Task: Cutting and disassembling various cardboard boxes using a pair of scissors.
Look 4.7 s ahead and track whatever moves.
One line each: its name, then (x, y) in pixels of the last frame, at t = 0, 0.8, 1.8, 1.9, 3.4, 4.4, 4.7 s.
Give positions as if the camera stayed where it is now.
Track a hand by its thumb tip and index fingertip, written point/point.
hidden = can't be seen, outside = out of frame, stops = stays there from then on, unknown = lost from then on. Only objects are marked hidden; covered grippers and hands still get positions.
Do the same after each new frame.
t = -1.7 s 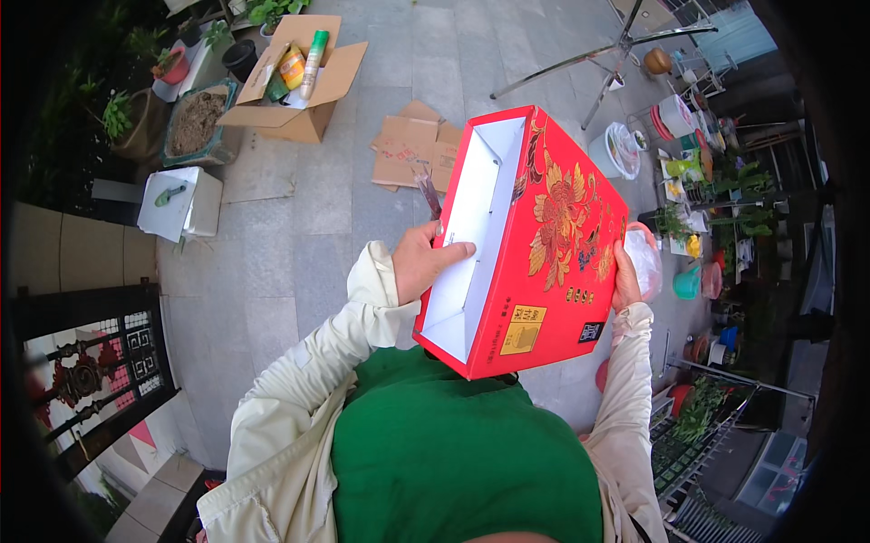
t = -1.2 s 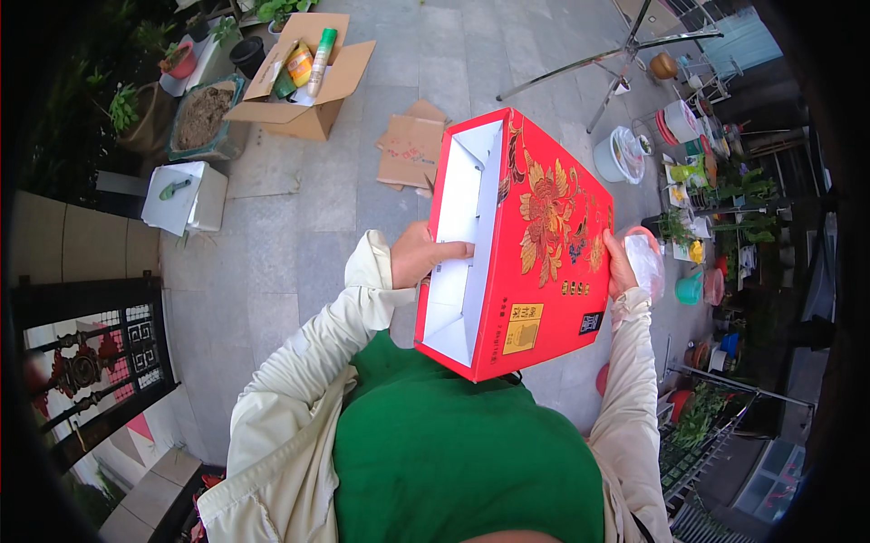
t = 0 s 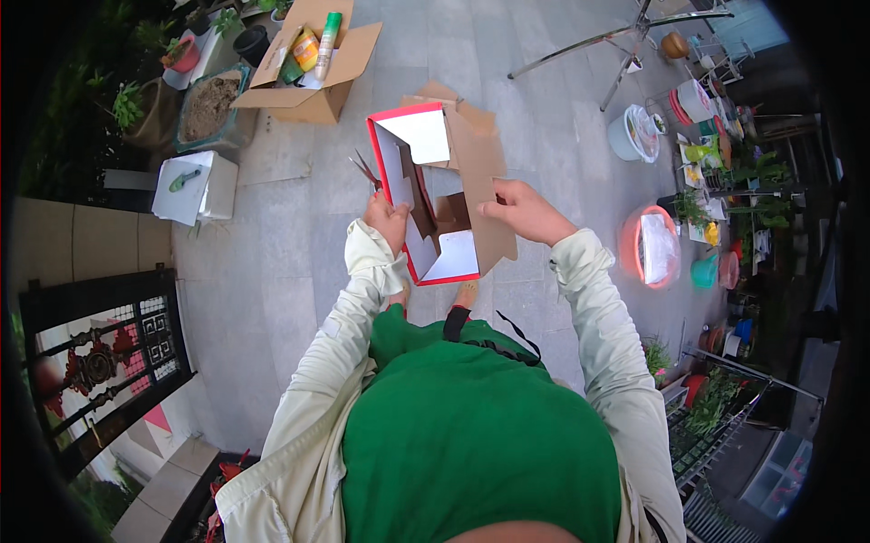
red printed cardboard gift box: (438, 194) (442, 191) (464, 197) (465, 198) (430, 200) (461, 179) (462, 199)
red-handled scissors: (375, 182) (383, 168) (396, 170) (397, 171) (303, 156) (412, 163) (438, 151)
left hand: (403, 206)/(394, 195) (415, 214)/(386, 175) (415, 186)/(424, 185) (417, 186)/(427, 185) (342, 174)/(338, 179) (451, 212)/(428, 193) (457, 195)/(444, 185)
right hand: (480, 210)/(474, 198) (435, 219)/(438, 213) (510, 205)/(527, 170) (511, 201)/(537, 160) (509, 168)/(506, 180) (466, 184)/(480, 188) (462, 175)/(480, 181)

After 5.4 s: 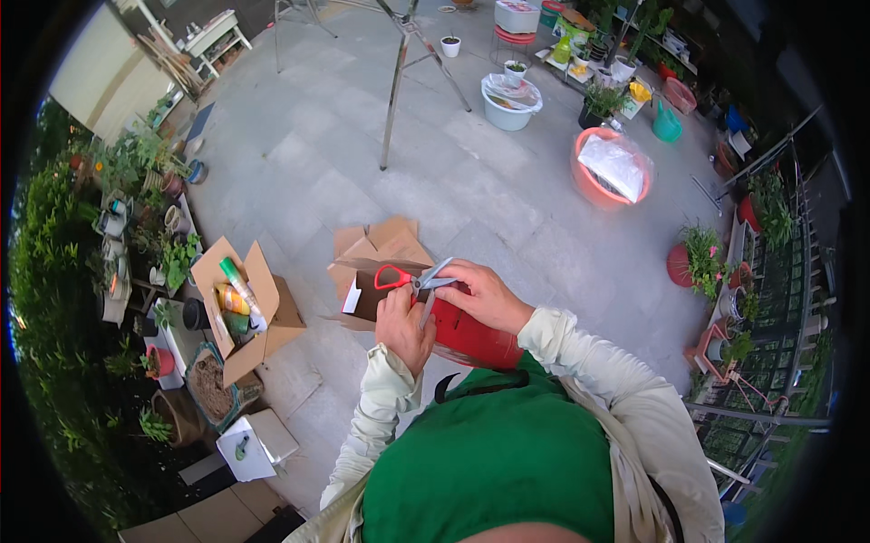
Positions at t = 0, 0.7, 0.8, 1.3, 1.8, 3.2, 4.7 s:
red printed cardboard gift box: (435, 315) (505, 139) (496, 123) (424, 74) (377, 85) (372, 64) (358, 71)
red-handled scissors: (415, 284) (488, 106) (486, 89) (446, 11) (414, 1) (403, 27) (402, 21)
left hand: (430, 319)/(427, 301) (490, 139)/(489, 129) (481, 126)/(481, 116) (410, 78)/(410, 73) (358, 92)/(352, 90) (349, 74)/(355, 81) (310, 147)/(310, 142)
right hand: (438, 288)/(433, 276) (512, 100)/(504, 97) (510, 84)/(502, 81) (464, 3)/(460, 2) outside (398, 15)/(398, 15) (355, 25)/(345, 36)

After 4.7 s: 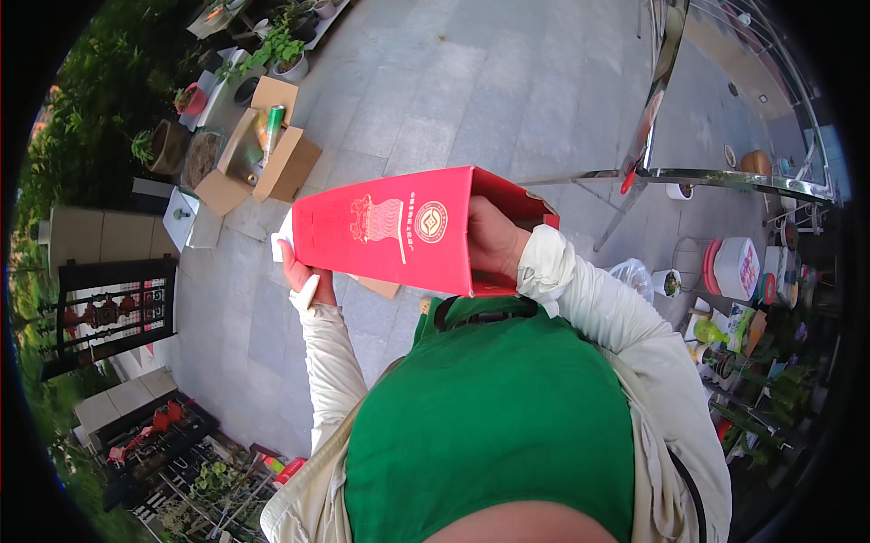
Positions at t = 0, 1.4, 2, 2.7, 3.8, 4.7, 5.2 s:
red printed cardboard gift box: (401, 228) (349, 247) (351, 262) (416, 216) (389, 239) (378, 242) (364, 234)
left hand: (278, 240)/(301, 218) (241, 292)/(254, 266) (236, 299)/(252, 266) (380, 263)/(333, 225) (380, 274)/(384, 262) (360, 278)/(357, 261) (350, 274)/(350, 256)
right hand: (434, 205)/(397, 205) (421, 154)/(386, 192) (422, 157)/(378, 181) (370, 211)/(381, 194) (385, 170)/(382, 175) (405, 188)/(393, 162) (408, 276)/(406, 254)

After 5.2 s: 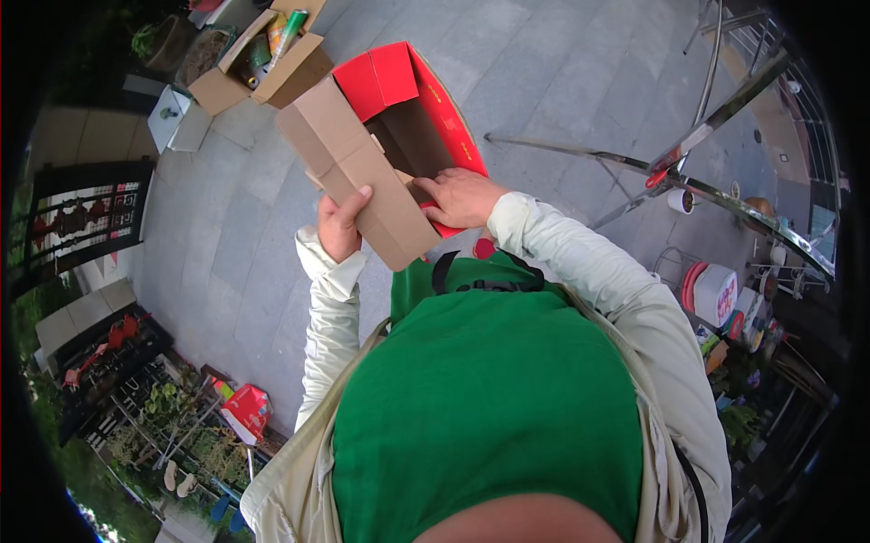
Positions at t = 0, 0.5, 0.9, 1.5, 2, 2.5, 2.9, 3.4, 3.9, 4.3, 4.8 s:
red printed cardboard gift box: (387, 149) (364, 154) (357, 139) (360, 137) (367, 137) (374, 140) (365, 137) (357, 146) (404, 140) (413, 142) (418, 125)
left hand: (365, 190)/(367, 170) (340, 189)/(332, 171) (327, 181)/(321, 163) (338, 181)/(326, 162) (378, 186)/(365, 170) (387, 186)/(365, 170) (376, 180)/(369, 165) (393, 189)/(382, 168) (421, 204)/(413, 182) (463, 203)/(461, 182) (417, 185)/(404, 154)
right hand: (424, 207)/(425, 183) (433, 205)/(453, 191) (469, 235)/(468, 180) (485, 159)/(514, 106) (469, 186)/(459, 178) (471, 190)/(459, 168) (484, 166)/(501, 135) (471, 170)/(466, 150) (483, 132)/(482, 81) (466, 134)/(487, 77) (480, 134)/(481, 74)

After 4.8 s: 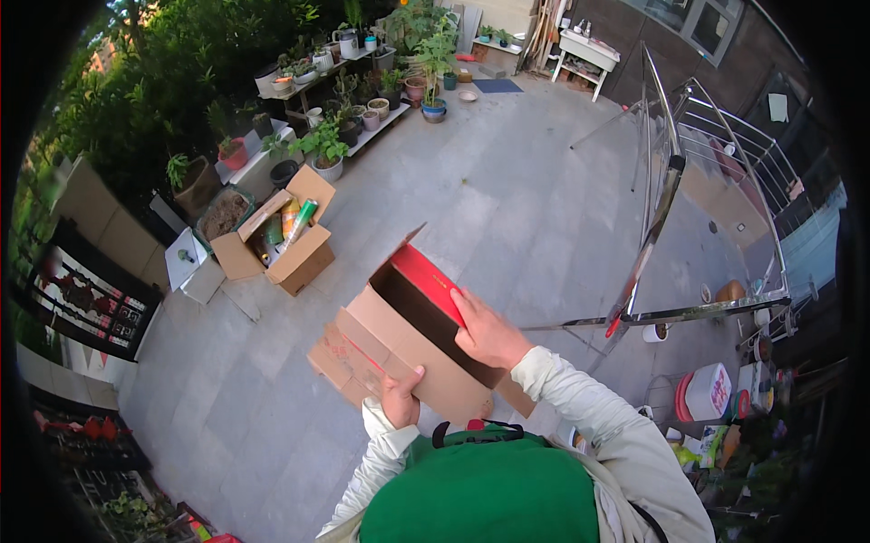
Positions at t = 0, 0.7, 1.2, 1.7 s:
red printed cardboard gift box: (419, 326) (409, 323) (404, 303) (391, 306)
left hand: (420, 369)/(409, 347) (361, 352)/(320, 333) (371, 343)/(346, 312) (366, 359)/(352, 324)
right hand: (462, 330)/(461, 285) (466, 312)/(456, 313) (467, 375)/(460, 374) (477, 343)/(498, 299)

